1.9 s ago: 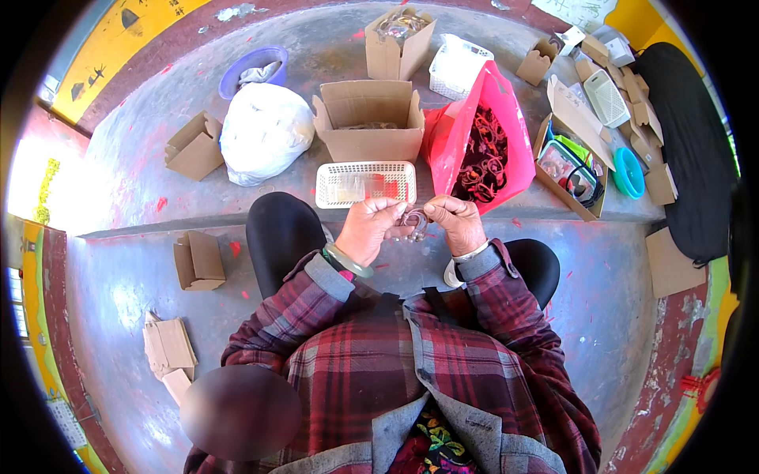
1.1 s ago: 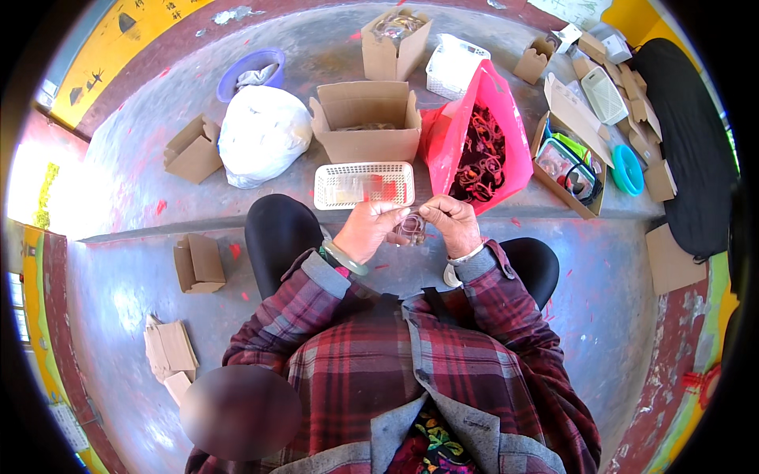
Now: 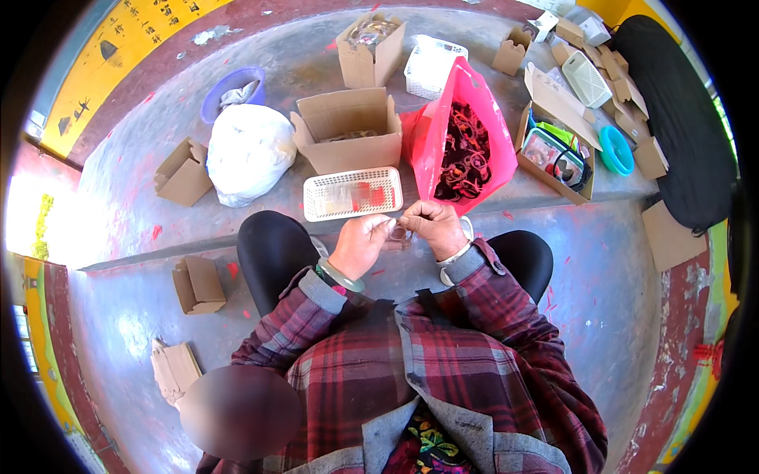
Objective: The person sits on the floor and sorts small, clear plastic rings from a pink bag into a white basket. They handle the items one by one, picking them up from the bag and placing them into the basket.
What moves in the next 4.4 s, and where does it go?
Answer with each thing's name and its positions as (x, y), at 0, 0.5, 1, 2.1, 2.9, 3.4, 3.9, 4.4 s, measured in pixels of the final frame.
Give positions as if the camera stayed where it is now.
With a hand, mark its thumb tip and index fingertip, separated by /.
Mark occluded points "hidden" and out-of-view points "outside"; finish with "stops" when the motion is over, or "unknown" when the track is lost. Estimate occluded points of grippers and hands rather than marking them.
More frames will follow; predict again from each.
clear packet containing hair ties: (400, 235) (393, 229) (395, 231) (393, 238) (394, 221) (353, 122) hidden hidden
left hand: (390, 222)/(398, 225) (383, 216)/(395, 212) (385, 217)/(397, 213) (386, 223)/(391, 227) (378, 214)/(380, 216) (327, 116)/(332, 117) (301, 154)/(310, 157) (356, 208)/(356, 209)
right hand: (404, 219)/(402, 221) (411, 211)/(406, 213) (409, 216)/(405, 220) (405, 219)/(404, 223) (427, 196)/(419, 206) (420, 203)/(415, 213) (433, 195)/(427, 206) (436, 202)/(435, 211)

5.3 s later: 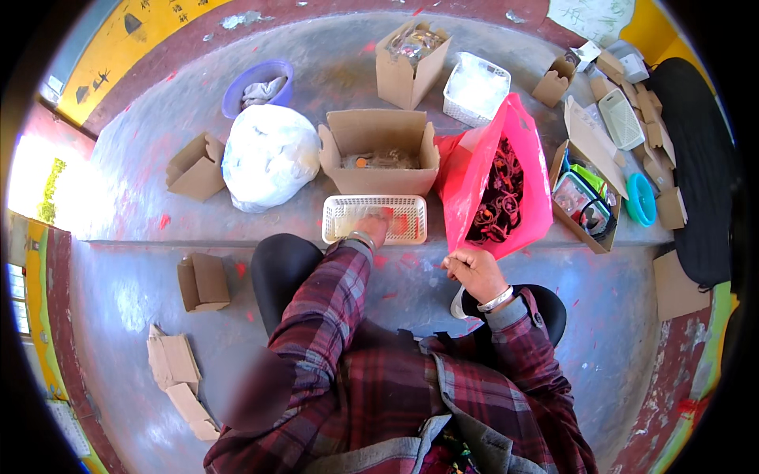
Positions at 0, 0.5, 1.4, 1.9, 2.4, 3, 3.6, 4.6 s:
small clear bag with red strip: hidden hidden hidden hidden (379, 214) (422, 216) (431, 250) (424, 246)
left hand: (379, 228)/(383, 223) (384, 230)/(385, 228) (385, 231)/(384, 228) (385, 230)/(383, 229) (389, 222)/(390, 221) (414, 227)/(419, 228) (425, 263)/(431, 260) (423, 258)/(426, 258)
right hand: (449, 262)/(447, 267) (445, 265)/(446, 272) (440, 266)/(442, 274) (438, 268)/(440, 274) (435, 269)/(436, 275) (452, 248)/(447, 249) (442, 259)/(438, 261) (428, 269)/(429, 273)

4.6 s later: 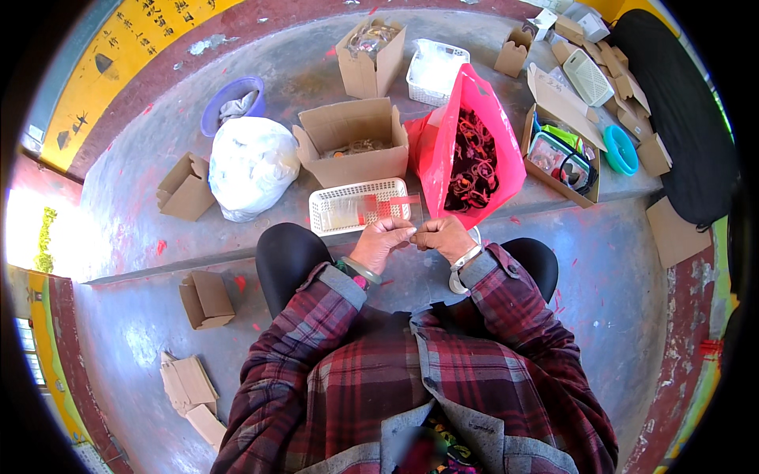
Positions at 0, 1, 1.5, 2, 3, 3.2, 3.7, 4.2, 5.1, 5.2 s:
small clear bag with red strip: (406, 217) (403, 219) (407, 219) (407, 221) (411, 224) (412, 224) (400, 218) (409, 230) (413, 245) (415, 245)
left hand: (407, 229)/(410, 228) (407, 229)/(407, 231) (408, 229)/(410, 226) (400, 224)/(403, 224) (410, 234)/(411, 229) (413, 237)/(414, 232) (403, 225)/(405, 223) (407, 235)/(407, 229) (412, 250)/(407, 247) (413, 250)/(409, 246)
right hand: (413, 237)/(415, 242) (413, 241)/(414, 243) (415, 239)/(416, 241) (416, 239)/(415, 239) (418, 240)/(423, 241) (418, 241)/(425, 242) (430, 227)/(433, 218) (419, 240)/(419, 228) (421, 248)/(419, 243) (423, 247)/(420, 244)

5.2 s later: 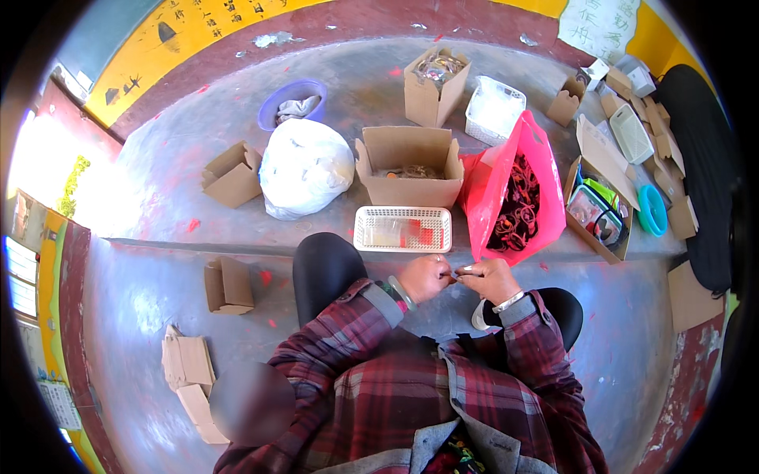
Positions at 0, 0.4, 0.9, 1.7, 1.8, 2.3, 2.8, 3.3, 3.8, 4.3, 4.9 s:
small clear bag with red strip: (454, 275) (455, 279) (449, 281) (450, 279) (453, 278) (457, 264) (447, 258) (440, 258) stops
left hand: (450, 280)/(447, 275) (454, 289)/(458, 280) (444, 285)/(447, 280) (451, 287)/(456, 284) (454, 287)/(460, 283) (452, 267)/(457, 258) (442, 255)/(443, 253) (438, 254)/(437, 249) (443, 258)/(442, 254) stops
right hand: (462, 279)/(459, 275) (460, 280)/(460, 279) (456, 283)/(452, 278) (464, 280)/(460, 275) (464, 278)/(460, 273) (465, 276)/(461, 270) (465, 270)/(460, 261) (527, 219)/(525, 216) (517, 225)/(514, 217) (529, 209)/(522, 197) (511, 231)/(517, 226)

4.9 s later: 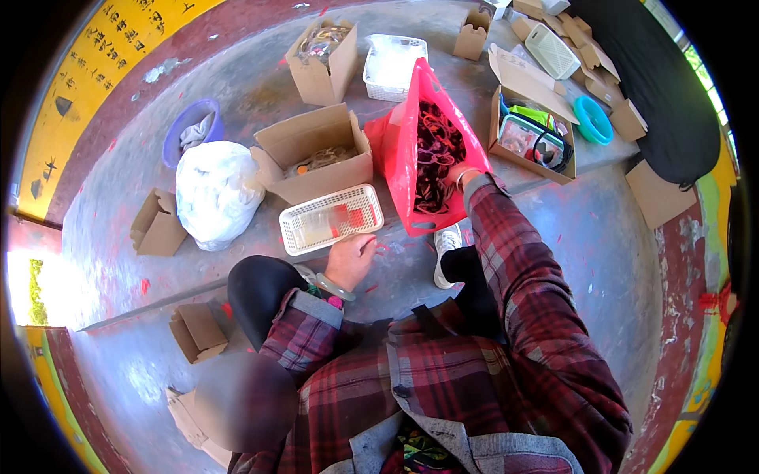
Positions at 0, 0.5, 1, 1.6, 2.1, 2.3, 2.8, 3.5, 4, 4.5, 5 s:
pale hair ties with charm: hidden hidden hidden (447, 161) (430, 168) (407, 184) (408, 168) (412, 185) (401, 190) (384, 223) (382, 234)
right hand: (446, 183)/(451, 175) (465, 150)/(459, 143) (466, 159)/(460, 154) (451, 145)/(448, 151) (439, 155)/(433, 152) (422, 173)/(413, 167) (417, 171)/(411, 168) (420, 169)/(409, 162) (403, 197)/(396, 189) (383, 228)/(377, 220) (393, 226)/(387, 225)

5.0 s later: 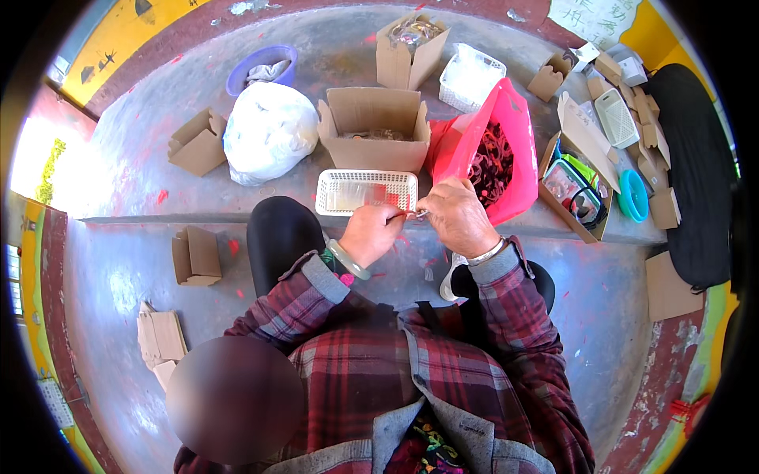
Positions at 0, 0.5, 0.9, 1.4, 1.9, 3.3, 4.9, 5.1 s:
small clear bag with red strip: (406, 224) (408, 230) (407, 232) (404, 233) (404, 230) (411, 226) (410, 235) (411, 241)
pale hair ties with charm: (419, 214) (420, 222) (413, 232) (401, 235) (408, 229) (420, 215) (416, 232) (417, 238)
left hand: (403, 218)/(401, 220) (404, 226)/(407, 224) (408, 230)/(411, 227) (407, 218)/(415, 222) (405, 222)/(412, 220) (405, 218)/(413, 219) (407, 218)/(417, 224) (411, 224)/(417, 231)
right hand: (431, 211)/(426, 208) (432, 219)/(427, 216) (421, 228)/(417, 219) (419, 231)/(413, 218) (420, 225)/(422, 219) (418, 223)/(419, 211) (421, 247)/(416, 236) (420, 253)/(415, 243)

